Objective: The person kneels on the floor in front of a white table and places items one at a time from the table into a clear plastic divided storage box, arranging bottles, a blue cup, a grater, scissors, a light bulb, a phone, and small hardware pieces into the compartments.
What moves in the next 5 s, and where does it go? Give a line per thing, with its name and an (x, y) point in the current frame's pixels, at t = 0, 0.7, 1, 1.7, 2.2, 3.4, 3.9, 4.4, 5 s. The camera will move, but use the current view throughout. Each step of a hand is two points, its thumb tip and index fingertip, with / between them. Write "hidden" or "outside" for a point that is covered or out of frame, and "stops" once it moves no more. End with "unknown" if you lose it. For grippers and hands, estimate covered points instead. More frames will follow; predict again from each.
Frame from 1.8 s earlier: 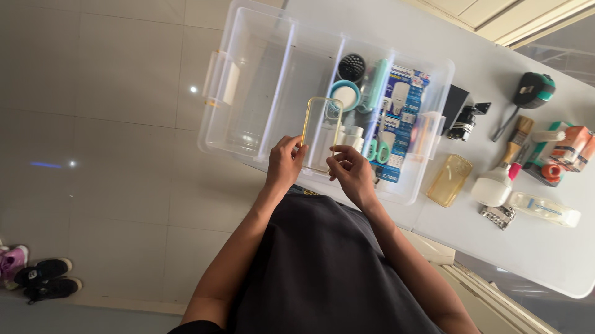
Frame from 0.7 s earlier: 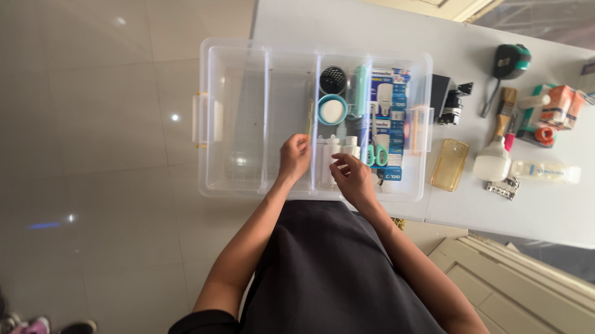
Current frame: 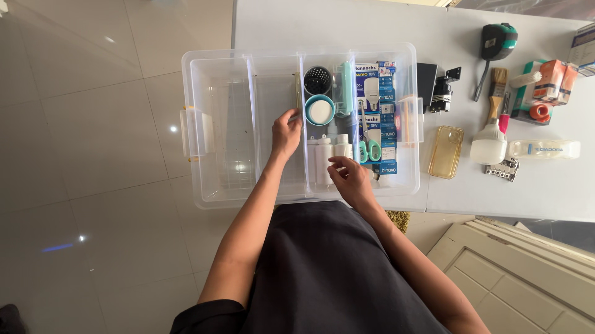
clear yellowish phone case: (446, 152) (446, 152) (446, 152) (458, 146) (459, 148) (336, 133) (302, 129) (292, 96) (295, 93)
left hand: (300, 119)/(300, 111) (304, 119)/(294, 108) (318, 131)/(316, 122) (433, 162)/(439, 155) (484, 162)/(456, 137) (354, 152)/(330, 132) (315, 145)/(300, 128) (291, 108)/(286, 99) (295, 104)/(292, 98)
right hand: (331, 169)/(331, 160) (403, 156)/(402, 149) (439, 159)/(445, 155) (451, 170)/(453, 169) (489, 177)/(485, 180) (358, 171)/(356, 159) (317, 168)/(316, 154) (323, 173)/(321, 163) (323, 173)/(320, 164)

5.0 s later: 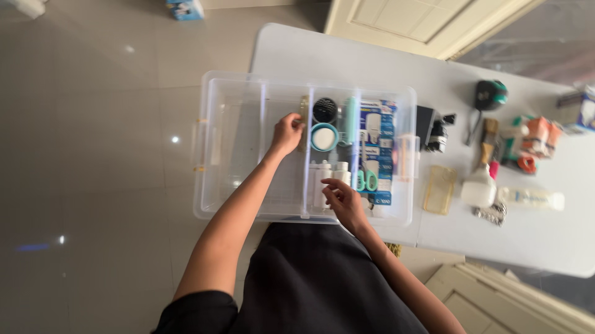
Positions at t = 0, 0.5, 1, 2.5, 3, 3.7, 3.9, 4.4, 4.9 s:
clear yellowish phone case: (439, 189) (439, 189) (439, 189) (450, 192) (457, 189) (412, 199) (401, 191) (312, 140) (296, 111)
left hand: (303, 123)/(301, 117) (305, 123)/(305, 121) (303, 122)/(303, 124) (392, 201)/(392, 197) (442, 214)/(436, 199) (431, 225)/(422, 217) (419, 216)/(408, 206) (328, 165)/(320, 155) (294, 122)/(293, 119)
right hand: (324, 191)/(321, 182) (340, 190)/(337, 182) (346, 191)/(343, 183) (443, 211)/(449, 202) (492, 220)/(483, 208) (436, 226)/(426, 212) (420, 221)/(411, 205) (371, 199)/(364, 187) (348, 192)/(344, 182)

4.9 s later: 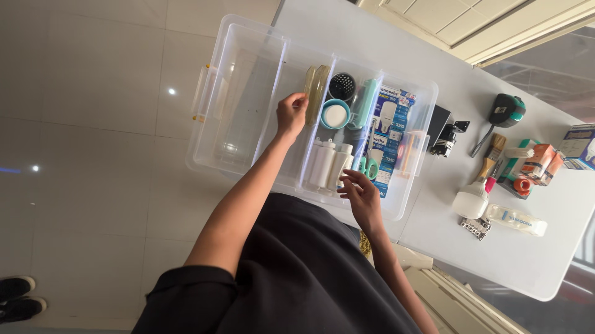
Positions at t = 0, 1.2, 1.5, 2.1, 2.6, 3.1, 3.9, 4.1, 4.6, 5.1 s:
clear yellowish phone case: (311, 90) (327, 95) stops
white LED light bulb: (471, 199) (471, 199) (471, 199) (497, 200) (478, 207) (443, 206) (365, 166) (342, 156) (302, 112) (304, 92)
left hand: (306, 100)/(306, 97) (342, 117)/(340, 106) (387, 145)/(391, 136) (440, 206)/(443, 199) (477, 230)/(459, 203) (462, 230)/(438, 196) (363, 190)/(347, 164) (344, 181)/(324, 153) (309, 134)/(283, 109) (318, 108)/(297, 88)
right hand: (346, 181)/(344, 171) (400, 183)/(398, 176) (459, 197)/(469, 193) (490, 206)/(501, 211) (484, 237)/(489, 208) (466, 243)/(462, 208) (377, 193)/(369, 176) (349, 183)/(354, 159) (339, 175)/(343, 158) (348, 183)/(348, 172)

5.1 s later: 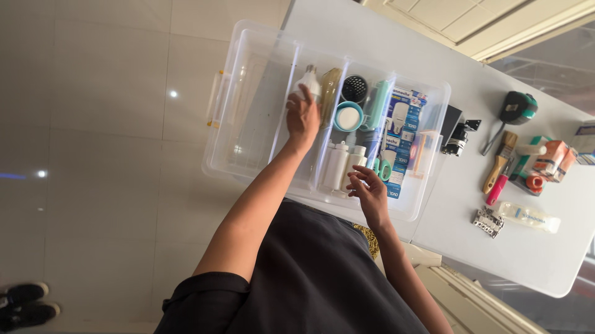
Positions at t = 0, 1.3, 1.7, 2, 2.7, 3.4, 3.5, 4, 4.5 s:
flat black phone-like device: (450, 123) (450, 123) (450, 123) (450, 123) (451, 113) (484, 130) (481, 140) (397, 168) (413, 113)
left hand: (320, 102)/(299, 83) (408, 164)/(412, 150) (447, 177)/(449, 159) (440, 183)/(451, 154) (445, 191)/(437, 167) (430, 178)/(425, 162) (434, 176)/(428, 161) (400, 176)/(391, 167) (373, 173)/(373, 159)
right hand: (353, 178)/(353, 167) (427, 175)/(427, 168) (477, 195)/(478, 189) (486, 199)/(487, 193) (450, 130)/(467, 130) (492, 147)/(483, 147) (489, 161)/(480, 157) (408, 187)/(402, 178) (415, 127)/(419, 122)

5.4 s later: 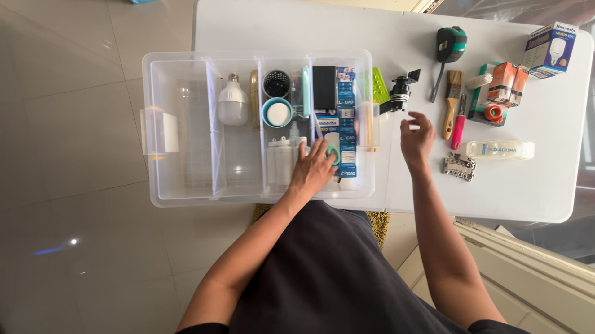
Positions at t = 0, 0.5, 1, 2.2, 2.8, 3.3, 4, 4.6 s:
green and black suction-pad device: (381, 89) (374, 85) (371, 84) (326, 137) stops
white rectangular power bank: (382, 107) (382, 107) (382, 107) (382, 107) (377, 93) (378, 88) (358, 117) (315, 101)
scissors with mint green handles: (325, 147) (326, 146) (333, 144) (308, 143) (330, 145) (328, 145) (320, 141) (274, 129)
left hand: (336, 167)/(332, 155) (329, 166)/(333, 158) (333, 166)/(335, 158) (304, 162)/(306, 157) (330, 163)/(334, 158) (328, 165)/(333, 159) (318, 161)/(323, 149) (269, 150)/(266, 145)
right hand: (404, 120)/(409, 112) (376, 100)/(384, 84) (367, 99)/(378, 91) (330, 148)/(341, 131) (378, 113)/(392, 101) (374, 109)/(380, 111) (359, 133)/(359, 130) (318, 118)/(322, 114)

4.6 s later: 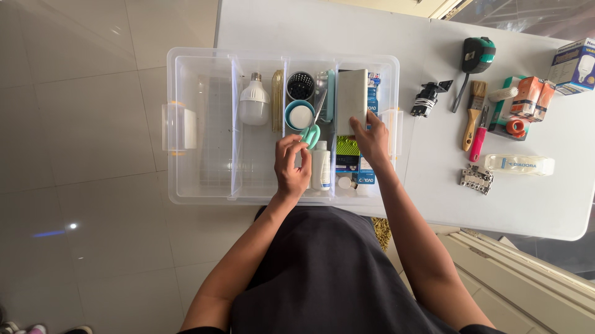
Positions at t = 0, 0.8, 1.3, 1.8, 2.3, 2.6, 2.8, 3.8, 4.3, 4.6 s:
white rectangular power bank: (351, 102) (356, 102) (359, 92) stops
scissors with mint green handles: (312, 129) (328, 132) (346, 126) (383, 134) (368, 140) (371, 134) (380, 133) stops
left hand: (304, 149)/(304, 145) (321, 150)/(323, 144) (346, 147)/(351, 141) (371, 159)/(383, 150) (362, 160)/(365, 143) (361, 163)/(364, 147) (365, 165)/(368, 151) (379, 114)/(359, 79) (384, 110)/(363, 73) (392, 114)/(375, 84)
right hand: (352, 119)/(355, 115) (359, 118)/(369, 110) (361, 117)/(370, 107) (386, 137)/(390, 126) (377, 139)/(378, 133) (382, 139)/(384, 130) (386, 147)/(389, 134) (388, 164)/(401, 150) (423, 172)/(436, 161) (449, 173)/(459, 162)

